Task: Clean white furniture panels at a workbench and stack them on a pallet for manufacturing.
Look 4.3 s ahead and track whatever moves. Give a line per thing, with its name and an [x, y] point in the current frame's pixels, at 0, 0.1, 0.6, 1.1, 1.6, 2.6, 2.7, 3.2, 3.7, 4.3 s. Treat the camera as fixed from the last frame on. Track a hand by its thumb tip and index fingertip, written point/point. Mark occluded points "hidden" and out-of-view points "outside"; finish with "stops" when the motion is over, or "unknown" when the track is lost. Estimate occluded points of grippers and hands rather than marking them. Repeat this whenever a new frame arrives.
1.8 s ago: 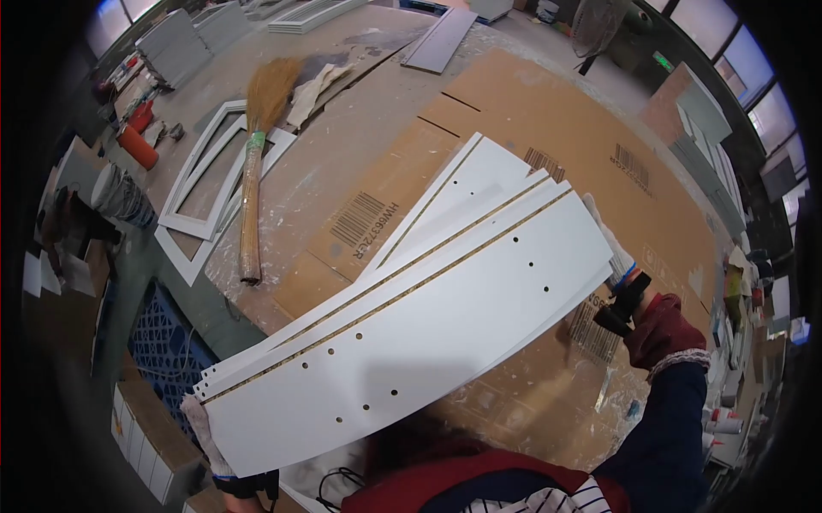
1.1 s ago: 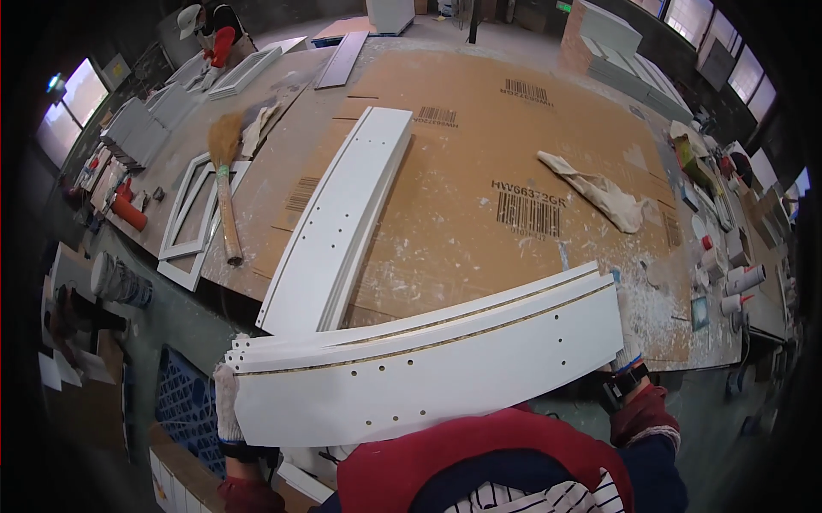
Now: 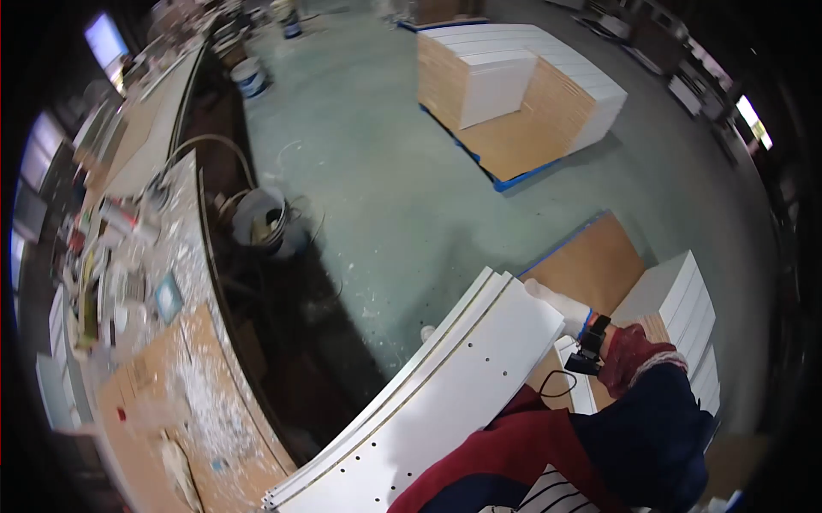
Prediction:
stack of white drilled panels: [417, 408] [418, 364] [446, 222] [465, 129] [506, 96] [498, 131] stops
left hand: [224, 422]/[247, 400] [218, 366]/[245, 348] [260, 186]/[287, 185] [351, 91]/[369, 97] [409, 71]/[420, 82] [429, 138]/[428, 148] [433, 148]/[433, 156] [430, 147]/[428, 153] [430, 144]/[435, 163] [440, 143]/[443, 152]
right hand: [527, 278]/[505, 295] [537, 268]/[521, 283] [567, 211]/[550, 220] [602, 191]/[582, 189] [608, 133]/[593, 138] [541, 127]/[537, 134] [537, 129]/[534, 136] [526, 117]/[522, 125] [537, 125]/[534, 126] [533, 134]/[526, 138]

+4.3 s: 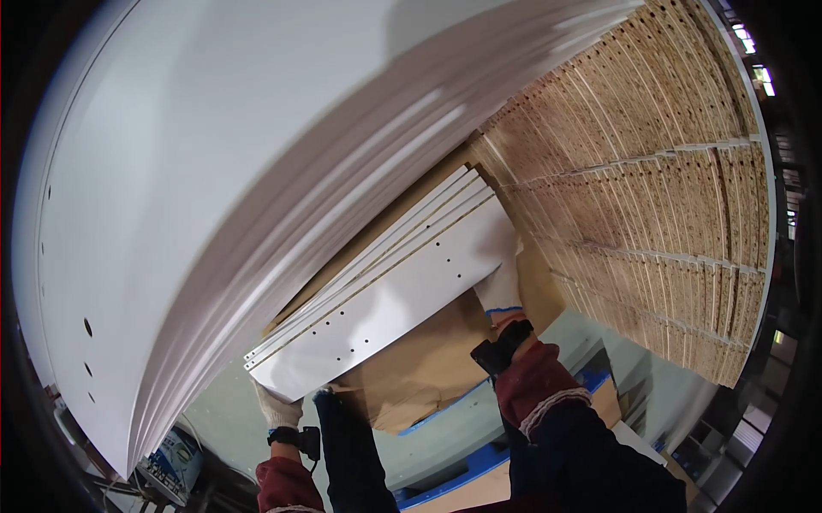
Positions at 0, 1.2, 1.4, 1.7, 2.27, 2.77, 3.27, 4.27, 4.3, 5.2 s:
stack of white drilled panels: [385, 285] [369, 272] [369, 275] [361, 272] [349, 279] [320, 279] [322, 281] [356, 295] [360, 288] [387, 273]
left hand: [252, 375]/[269, 361] [287, 369]/[299, 339] [287, 367]/[295, 339] [289, 358]/[295, 340] [319, 347]/[328, 337] [331, 344]/[328, 334] [329, 348]/[324, 339] [308, 344]/[312, 344] [306, 343]/[318, 341] [479, 424]/[485, 428]
right hand: [507, 237]/[485, 229] [454, 231]/[436, 222] [439, 214]/[425, 217] [418, 220]/[423, 228] [314, 401]/[310, 387] [316, 349]/[317, 335] [317, 346]/[316, 334] [335, 330]/[348, 328] [339, 323]/[350, 322] [493, 340]/[464, 345]

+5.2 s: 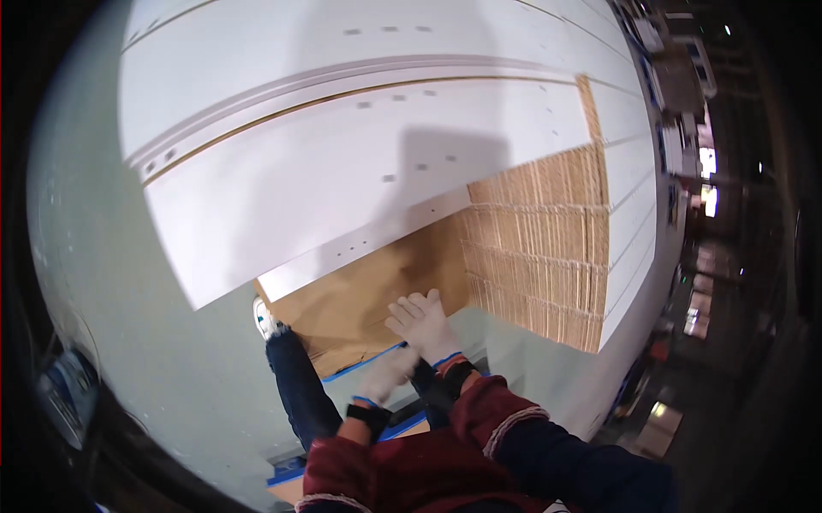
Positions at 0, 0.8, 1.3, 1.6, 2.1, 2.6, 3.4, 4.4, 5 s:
stack of white drilled panels: [366, 241] [366, 241] [366, 216] [373, 221] [370, 219] [371, 212] [388, 220] stops
single white drilled panel: hidden hidden hidden hidden hidden hidden [363, 214] [382, 357] outside
left hand: [416, 353]/[414, 364] [451, 383]/[440, 393] [318, 267]/[319, 257] [315, 267]/[318, 260] [264, 303]/[262, 298] [226, 279]/[228, 279] [248, 282]/[251, 287] [310, 488]/[292, 481] outside
right hand: [434, 293]/[409, 297] [416, 321]/[412, 323] [417, 219]/[414, 211] [429, 215]/[427, 213] [422, 218]/[420, 217] [422, 227]/[425, 225] [426, 211]/[422, 218] [442, 328]/[431, 325] outside

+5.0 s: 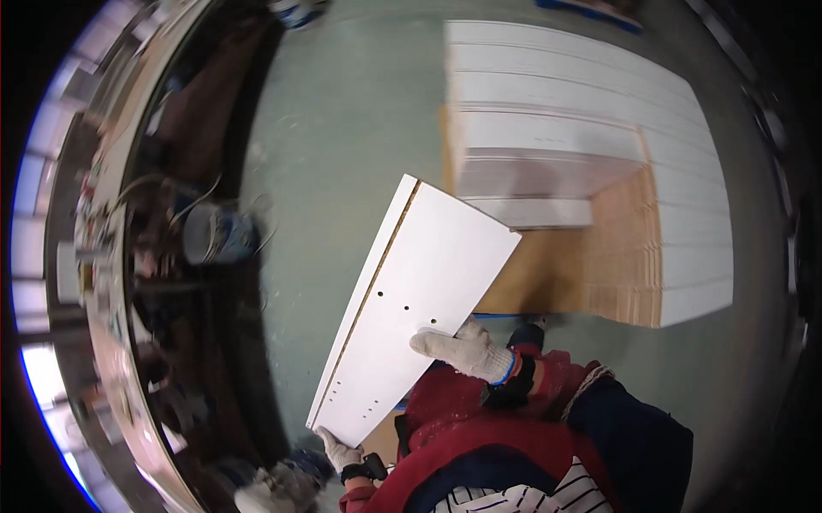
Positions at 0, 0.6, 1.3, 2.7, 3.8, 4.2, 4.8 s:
single white drilled panel: [392, 314] [306, 369] [276, 425] [188, 439] [215, 429] stops
small blue scraper blade: hidden [133, 413] [133, 413] hidden [113, 311] stops
left hand: [325, 428]/[326, 423] [353, 474]/[360, 450] [385, 470]/[378, 449] [191, 498]/[207, 496] [198, 496]/[216, 498] stops
right hand: [414, 343]/[408, 330] [278, 392]/[274, 382] [223, 416]/[232, 414] [139, 414]/[140, 419] [112, 318]/[111, 310] stops

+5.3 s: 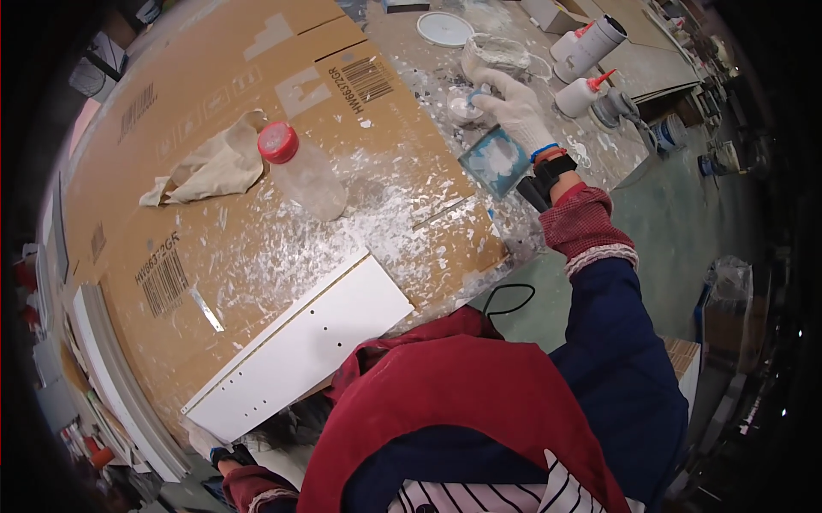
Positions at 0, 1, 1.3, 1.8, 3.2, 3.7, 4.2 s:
single white drilled panel: [298, 346] [297, 342] [296, 336] [301, 327] [307, 330] stops
small blue scraper blade: [478, 95] [509, 147] [512, 157] [427, 295] [425, 289] [420, 297] [422, 300]
right hand: [480, 99]/[480, 80] [511, 148]/[514, 132] [502, 159]/[506, 143] [429, 293]/[429, 271] [427, 286]/[426, 265] [423, 295]/[421, 273] [424, 301]/[417, 281]

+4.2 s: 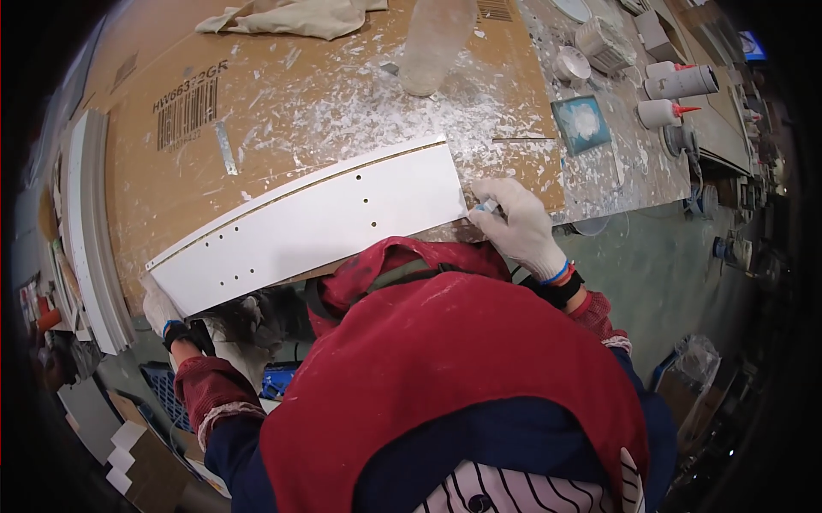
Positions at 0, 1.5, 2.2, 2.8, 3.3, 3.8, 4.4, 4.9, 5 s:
single white drilled panel: [308, 224] [300, 209] [296, 210] [299, 205] [292, 220] [276, 231] [247, 262] [273, 297] [284, 300]
small blue scraper blade: [483, 208] [523, 168] [571, 149] [517, 100] [518, 107] stops
left hand: [142, 272]/[160, 291] [148, 270]/[166, 284] [141, 268]/[159, 285] [143, 266]/[160, 283] [144, 269]/[163, 281] [156, 270]/[165, 276] [146, 308]/[171, 284] [210, 355]/[218, 336] [218, 363]/[222, 347]
right hand: [477, 213]/[479, 190] [526, 169]/[528, 154] [577, 159]/[584, 149] [520, 111]/[529, 94] [467, 233]/[447, 210] [503, 205]/[501, 182] [377, 224]/[357, 234] [374, 247]/[354, 243] [378, 256]/[356, 248]

